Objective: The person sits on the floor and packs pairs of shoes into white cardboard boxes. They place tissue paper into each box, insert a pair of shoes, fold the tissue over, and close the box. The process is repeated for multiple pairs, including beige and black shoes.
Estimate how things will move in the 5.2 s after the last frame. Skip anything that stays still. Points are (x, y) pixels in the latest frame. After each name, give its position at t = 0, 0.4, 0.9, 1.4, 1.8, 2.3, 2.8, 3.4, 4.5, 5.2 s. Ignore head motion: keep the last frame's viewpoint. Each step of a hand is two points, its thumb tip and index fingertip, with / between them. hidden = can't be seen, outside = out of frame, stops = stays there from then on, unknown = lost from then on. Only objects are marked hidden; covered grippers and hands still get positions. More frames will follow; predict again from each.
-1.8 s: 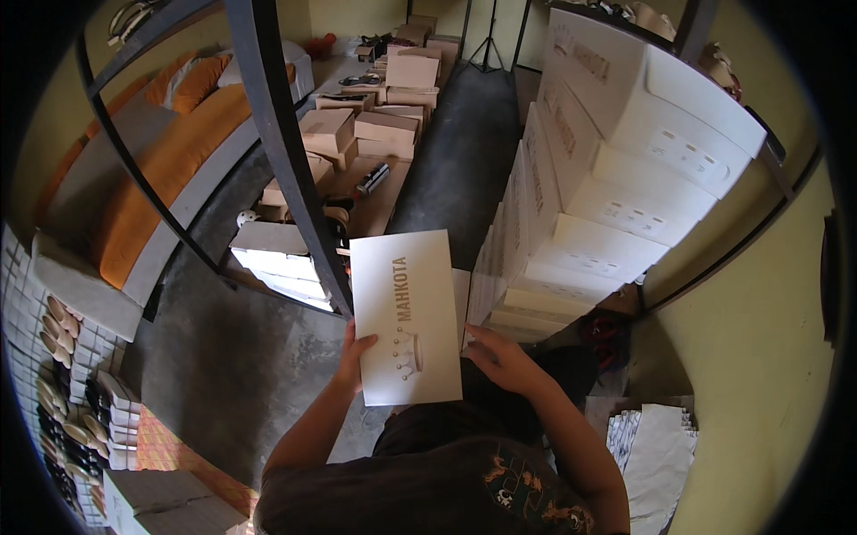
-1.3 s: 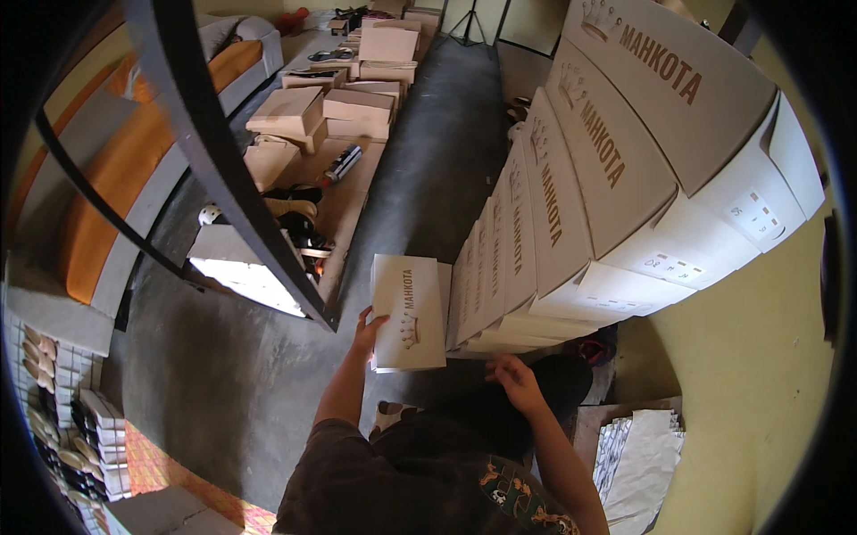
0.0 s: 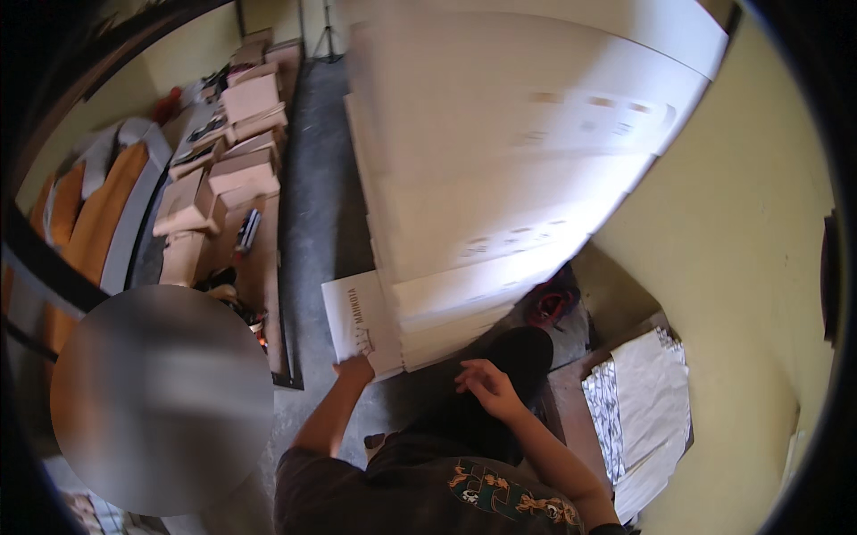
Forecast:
white MAHKOTA shoe box: hidden hidden hidden outside outside outside outside outside (635, 441) (623, 433)
black flat shoe: hidden hidden hidden hidden outside outside outside outside (655, 407) (635, 400)
black flat shoe: hidden hidden hidden outside outside outside outside outside (668, 427) (650, 427)
left hand: (370, 371)/(360, 358) (520, 430)/(533, 401) (599, 520)/(612, 519) outside outside outside outside outside (622, 391)/(621, 396) (640, 393)/(639, 391)
right hand: (470, 383)/(465, 366) (567, 433)/(577, 413) outside outside outside outside outside outside (617, 475)/(612, 478) (614, 471)/(595, 475)

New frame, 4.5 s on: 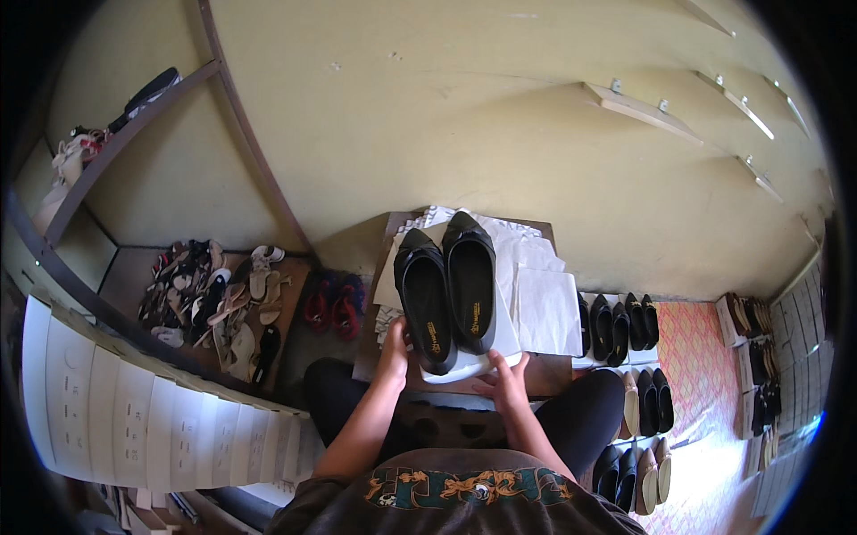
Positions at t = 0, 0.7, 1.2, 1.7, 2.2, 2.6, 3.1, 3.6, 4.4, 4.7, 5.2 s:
white MAHKOTA shoe box: (458, 328) (449, 331) (446, 326) (446, 308) (446, 307) (443, 311) (441, 318) (419, 303) (420, 316) stops
black flat shoe: (423, 300) (421, 306) (410, 281) (417, 184) (419, 219) stops
black flat shoe: (470, 282) (463, 298) (452, 290) (427, 220) (431, 245) stops
left hand: (400, 318)/(414, 315) (415, 298)/(416, 297) (441, 278)/(424, 273) (422, 208)/(420, 197) (429, 237)/(426, 228) (419, 249)/(411, 243) (401, 256)/(399, 255) (348, 338)/(341, 332) (427, 406)/(437, 404) (419, 382)/(405, 350) (429, 386)/(397, 344)
right hand: (494, 353)/(508, 349) (492, 351)/(495, 363) (477, 350)/(487, 338) (477, 355)/(487, 341) (478, 356)/(486, 343) (478, 353)/(487, 344) (486, 357)/(481, 352) (483, 266)/(494, 249) (410, 273)/(414, 252) (479, 320)/(482, 304) (464, 376)/(455, 343)

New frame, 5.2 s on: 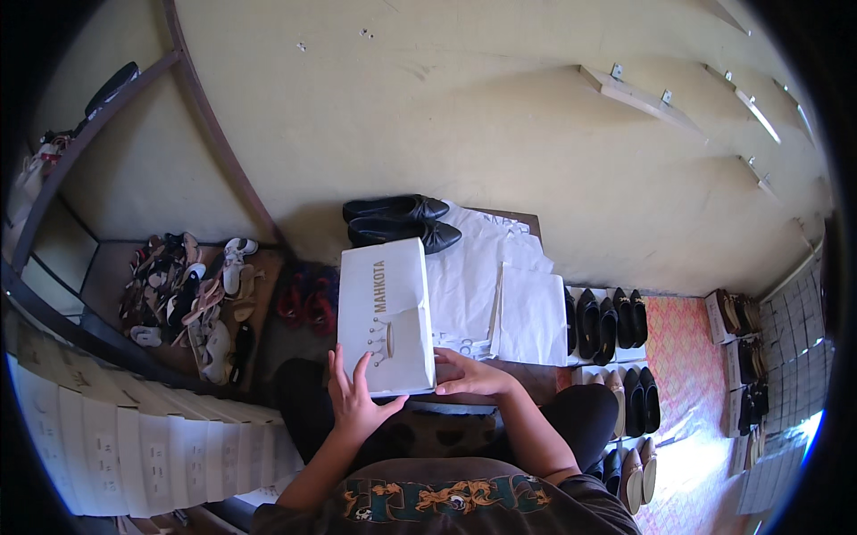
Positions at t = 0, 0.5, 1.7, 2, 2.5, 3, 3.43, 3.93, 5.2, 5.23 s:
bunch of plain white paper sheets: (530, 317) (530, 317) (530, 314) (526, 310) (492, 284) (477, 298) (481, 291) (499, 269) (456, 256) (454, 256)
left hand: (402, 397)/(365, 355) (284, 383)/(277, 364) (454, 343)/(440, 304) (476, 340)/(466, 299) (491, 335)/(481, 292) (504, 346)/(492, 301) (510, 334)/(489, 295) (497, 290)/(492, 293) (444, 266)/(442, 253) (442, 265)/(439, 251)
right hand: (438, 389)/(430, 349) (425, 377)/(431, 350) (555, 316)/(563, 327) (550, 315)/(550, 311) (508, 290)/(501, 273) (521, 304)/(534, 293) (515, 310)/(524, 293) (525, 283)/(532, 268) (513, 300)/(518, 290) (513, 299)/(519, 290)

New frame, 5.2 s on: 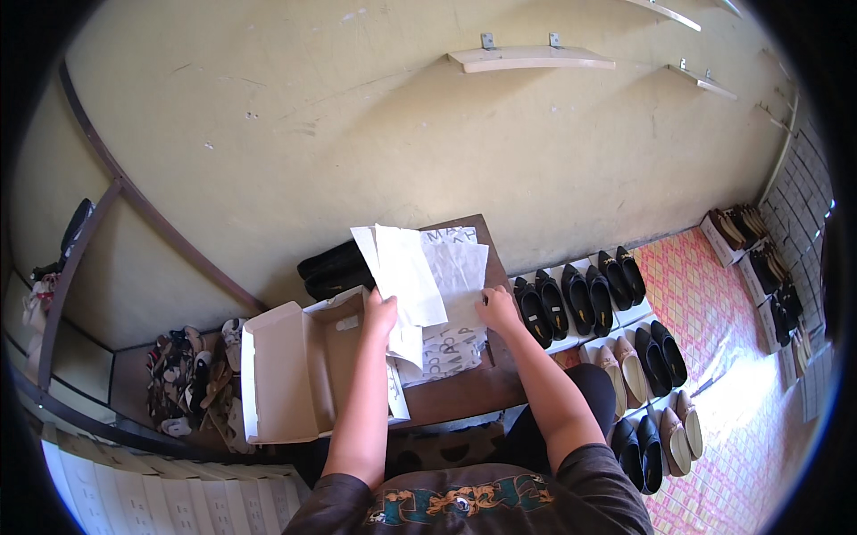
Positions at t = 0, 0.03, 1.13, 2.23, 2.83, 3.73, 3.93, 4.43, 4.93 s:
white MAHKOTA shoe box: (341, 361) (341, 361) (341, 361) (341, 361) (341, 361) (341, 361) (347, 364) (328, 373) (315, 392)
bunch of plain white paper sheets: (403, 284) (401, 284) (426, 273) (433, 275) (429, 278) (358, 313) stops
printed MAHKOTA tissue sheet: (453, 328) (453, 328) (457, 295) (460, 288) (466, 280) (378, 328) (306, 329) (366, 346) (369, 362)
left hand: (396, 296)/(392, 284) (393, 295)/(389, 283) (442, 288)/(428, 278) (458, 294)/(432, 282) (453, 295)/(435, 282) (392, 329)/(383, 308) (378, 399)/(371, 377) (381, 427)/(382, 413) (387, 445)/(389, 432)
right hand: (479, 305)/(484, 293) (478, 304)/(484, 292) (460, 292)/(456, 291) (463, 303)/(464, 301) (487, 295)/(493, 294) (465, 290)/(463, 276) (358, 324)/(358, 313) (346, 379)/(352, 369) (392, 328)/(404, 313)

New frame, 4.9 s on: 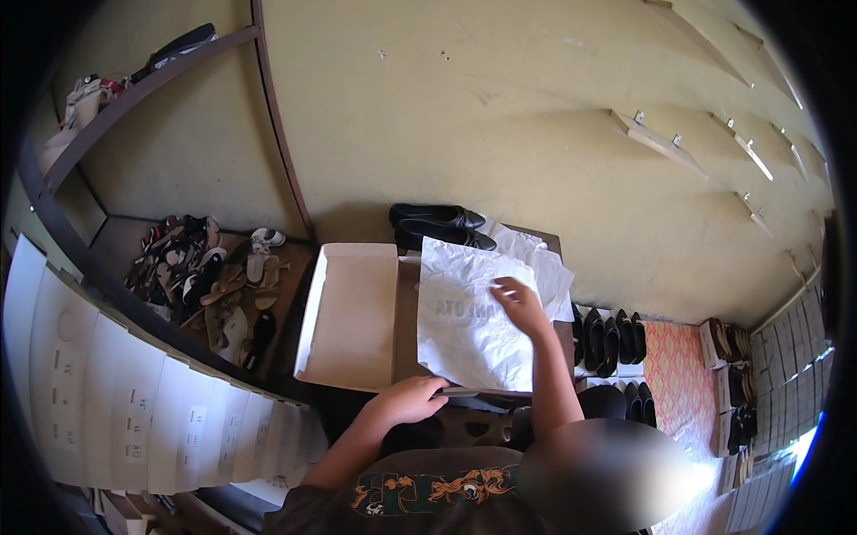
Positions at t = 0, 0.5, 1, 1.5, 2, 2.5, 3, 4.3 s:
white MAHKOTA shoe box: (412, 324) (431, 313) (431, 313) (431, 313) (431, 313) (431, 313) (431, 313) (453, 313)
printed MAHKOTA tissue sheet: (475, 314) (483, 316) (495, 315) (502, 326) (506, 327) (511, 326) (517, 321) (520, 308)
left hand: (447, 399)/(446, 388) (448, 334)/(442, 319) (431, 305)/(436, 280) (440, 332)/(446, 297) (449, 330)/(453, 297) (457, 337)/(464, 290) (468, 338)/(462, 287) (470, 363)/(466, 305)
right hand: (492, 293)/(497, 287) (549, 345)/(545, 350) (579, 330)/(577, 331) (588, 329)/(582, 327) (580, 321)/(575, 316) (579, 327)/(574, 323) (590, 306)/(582, 302) (515, 363)/(512, 348)

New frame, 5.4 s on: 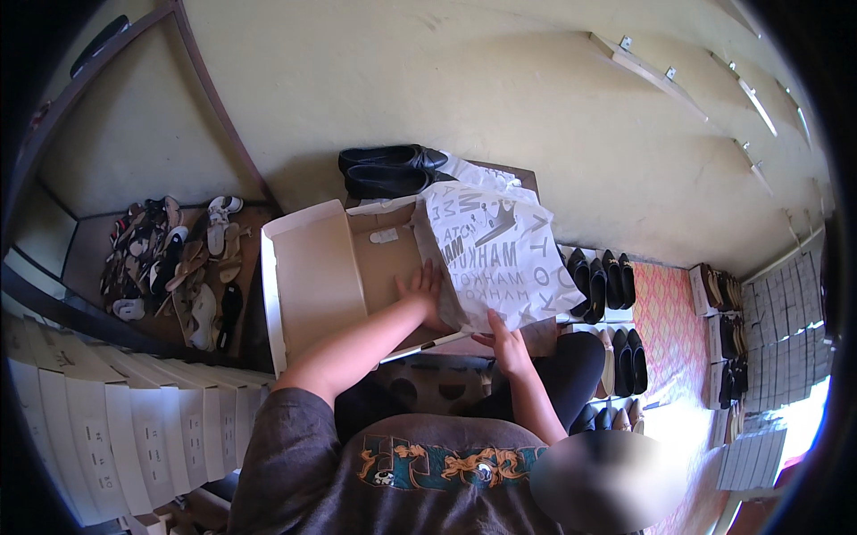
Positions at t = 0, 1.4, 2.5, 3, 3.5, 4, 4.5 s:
white MAHKOTA shoe box: (399, 278) (394, 260) (399, 257) (390, 287) (398, 289) (396, 287) (394, 278)
black flat shoe: (392, 159) (390, 160) (391, 117) (394, 273) (417, 269) (425, 271) (425, 274)
left hand: (451, 336)/(437, 269) (401, 170)/(402, 170) (403, 118)/(400, 109) (416, 257)/(398, 233) (440, 263)/(404, 236) (441, 268)/(426, 248) (442, 293)/(433, 264)
right hand: (492, 313)/(488, 299) (472, 346)/(471, 325) (478, 336)/(482, 299) (477, 330)/(481, 298) (484, 319)/(481, 299) (484, 324)/(484, 292) (477, 333)/(480, 295)

